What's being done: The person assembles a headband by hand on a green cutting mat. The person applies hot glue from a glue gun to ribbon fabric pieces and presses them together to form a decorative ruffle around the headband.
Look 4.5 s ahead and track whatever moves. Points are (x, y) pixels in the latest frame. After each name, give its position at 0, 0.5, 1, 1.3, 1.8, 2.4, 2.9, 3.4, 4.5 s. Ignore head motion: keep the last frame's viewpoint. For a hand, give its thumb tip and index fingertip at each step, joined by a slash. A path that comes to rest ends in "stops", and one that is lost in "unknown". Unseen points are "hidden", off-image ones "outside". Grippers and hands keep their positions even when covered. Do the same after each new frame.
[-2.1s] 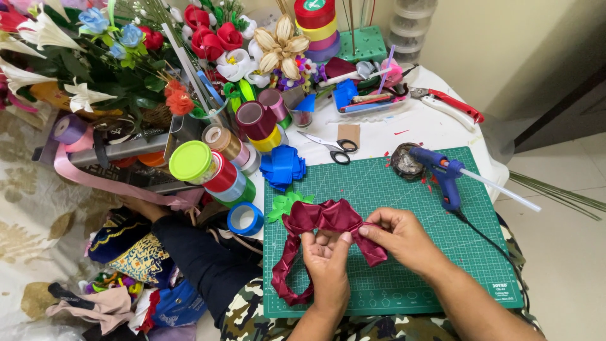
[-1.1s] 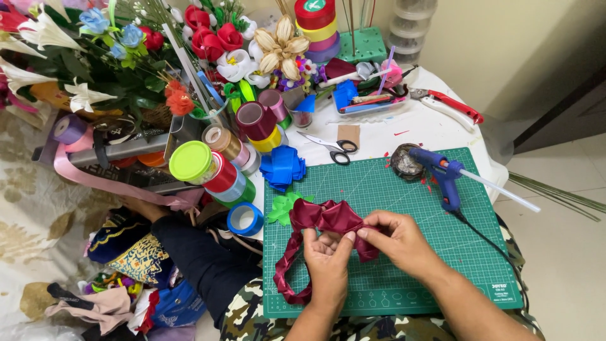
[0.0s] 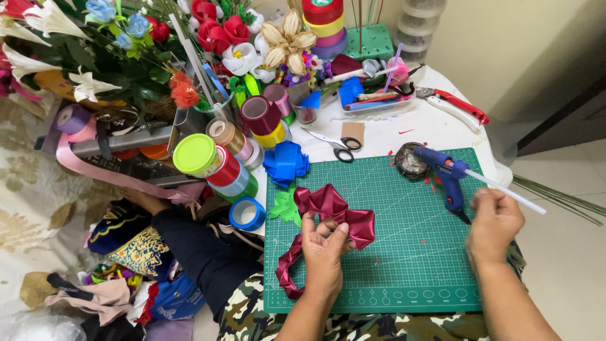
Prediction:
maroon satin ribbon petal strip: (307, 203) (315, 203) (325, 205) (328, 204) (308, 197) (312, 197) (311, 198) (297, 201) (288, 207)
blue hot glue gun: (448, 171) (470, 172) (417, 205) (426, 203) (407, 253) (410, 250) (414, 248) (448, 176) (446, 161)
left hand: (343, 226)/(319, 208) (351, 229)/(324, 207) (365, 234)/(341, 212) (371, 237)/(347, 210) (343, 216)/(314, 202) (348, 219)/(321, 203) (347, 220)/(321, 203) (316, 217)/(285, 198) (305, 220)/(277, 211)
right hand: (483, 190)/(480, 198) (455, 185)/(447, 196) (390, 231)/(401, 217) (414, 221)/(409, 213) (402, 269)/(402, 252) (404, 263)/(405, 253) (408, 261)/(410, 254) (438, 186)/(446, 183) (331, 216)/(332, 211)

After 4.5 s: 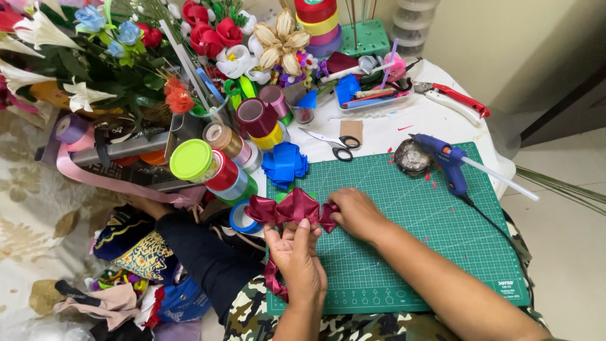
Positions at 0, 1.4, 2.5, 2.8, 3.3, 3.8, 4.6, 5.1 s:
maroon satin ribbon petal strip: (288, 208) (305, 211) (308, 212) (278, 211) (283, 209) (353, 171) (324, 252) (315, 246)
left hand: (304, 221)/(277, 213) (353, 238)/(318, 216) (336, 227)/(315, 209) (293, 223)/(266, 204) (301, 231)/(270, 196) (375, 200)/(340, 153) (280, 290)/(284, 262) (255, 275)/(257, 243)
right hand: (332, 216)/(333, 210) (368, 238)/(374, 238) (377, 238)/(364, 228) (369, 208)/(360, 194) (357, 185)/(353, 170) (428, 232)/(423, 218) (412, 221)/(408, 214) (377, 210)/(373, 192)

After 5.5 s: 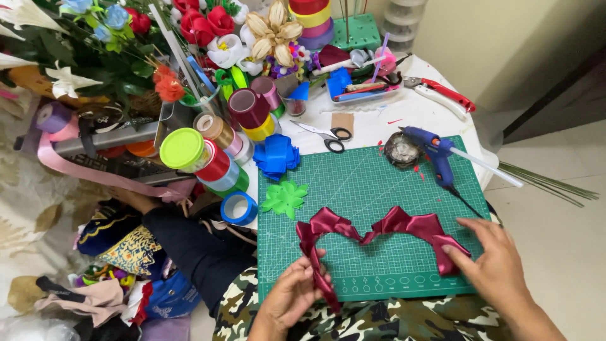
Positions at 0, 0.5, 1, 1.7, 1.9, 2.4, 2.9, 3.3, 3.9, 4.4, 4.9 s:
maroon satin ribbon petal strip: (371, 234) (339, 203) (331, 182) (342, 172) (345, 173) stops
blue hot glue gun: (435, 150) (435, 150) (435, 150) (435, 150) (435, 150) (435, 150) (435, 150) (435, 150) (435, 150) (442, 152) (388, 237)
left hand: (315, 272)/(324, 253) (296, 263)/(306, 264) (298, 266)/(299, 257) (302, 224)/(310, 192) (310, 213)/(315, 177) (310, 210)/(311, 177) (312, 215)/(294, 184) (300, 232)/(311, 238) (304, 232)/(296, 208) (332, 257)/(326, 251) (325, 260)/(315, 246)
right hand: (447, 248)/(458, 220) (364, 202)/(355, 188) (371, 259)/(367, 245) (325, 210)/(328, 197) (325, 204)/(330, 198) (375, 235)/(378, 242) (551, 261)/(544, 251) (405, 258)/(395, 242) (437, 199)/(462, 172) (433, 160)/(433, 161) (396, 254)/(394, 249)

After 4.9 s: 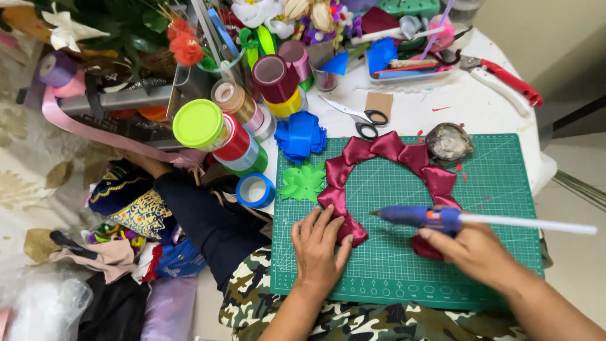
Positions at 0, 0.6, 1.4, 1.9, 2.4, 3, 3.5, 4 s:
blue hot glue gun: (424, 218) (386, 228) (377, 228) (381, 232) (390, 242) (388, 238) (373, 225) (369, 220)
left hand: (351, 234)/(342, 218) (351, 241)/(338, 218) (353, 245)/(337, 220) stops
right hand: (426, 235)/(423, 230) (396, 244)/(394, 238) (390, 246)/(393, 247) (394, 251)/(403, 250) (405, 262)/(408, 253) (403, 258)/(408, 249) (389, 243)/(394, 240) (383, 236)/(387, 232)

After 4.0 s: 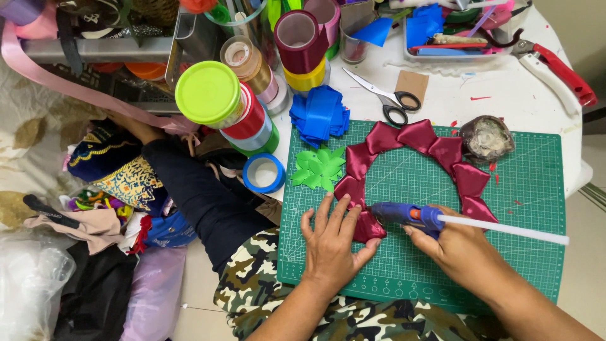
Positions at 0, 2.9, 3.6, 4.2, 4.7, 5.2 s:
maroon satin ribbon petal strip: (417, 136) (417, 136) (417, 136) (429, 116) (438, 139) (442, 145)
blue hot glue gun: (409, 216) (553, 133) stops
thin green floral wire: hidden hidden hidden (439, 204) (473, 254) (455, 249)
right hand: (409, 230)/(410, 224) (562, 273)/outside (465, 229)/(456, 212) (457, 231)/(445, 203) (484, 267)/(470, 242) (445, 255)/(433, 236)

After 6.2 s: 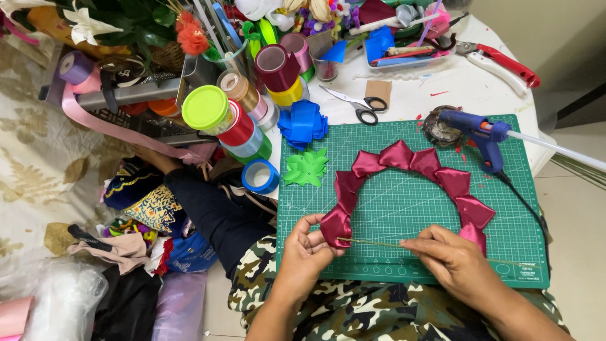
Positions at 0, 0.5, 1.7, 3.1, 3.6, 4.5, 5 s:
thin green floral wire: (436, 252) (431, 253) (443, 248) (445, 244) (443, 241) (429, 249) (428, 251)
left hand: (339, 249)/(329, 221) (340, 245)/(318, 216) (338, 244)/(319, 232) (343, 246)/(324, 237) stops
right hand: (416, 257)/(399, 241) (412, 258)/(395, 243) (369, 255)/(361, 247) (353, 245)/(354, 241) (352, 246)/(352, 242) (349, 251)/(352, 253) (348, 253)/(356, 249)

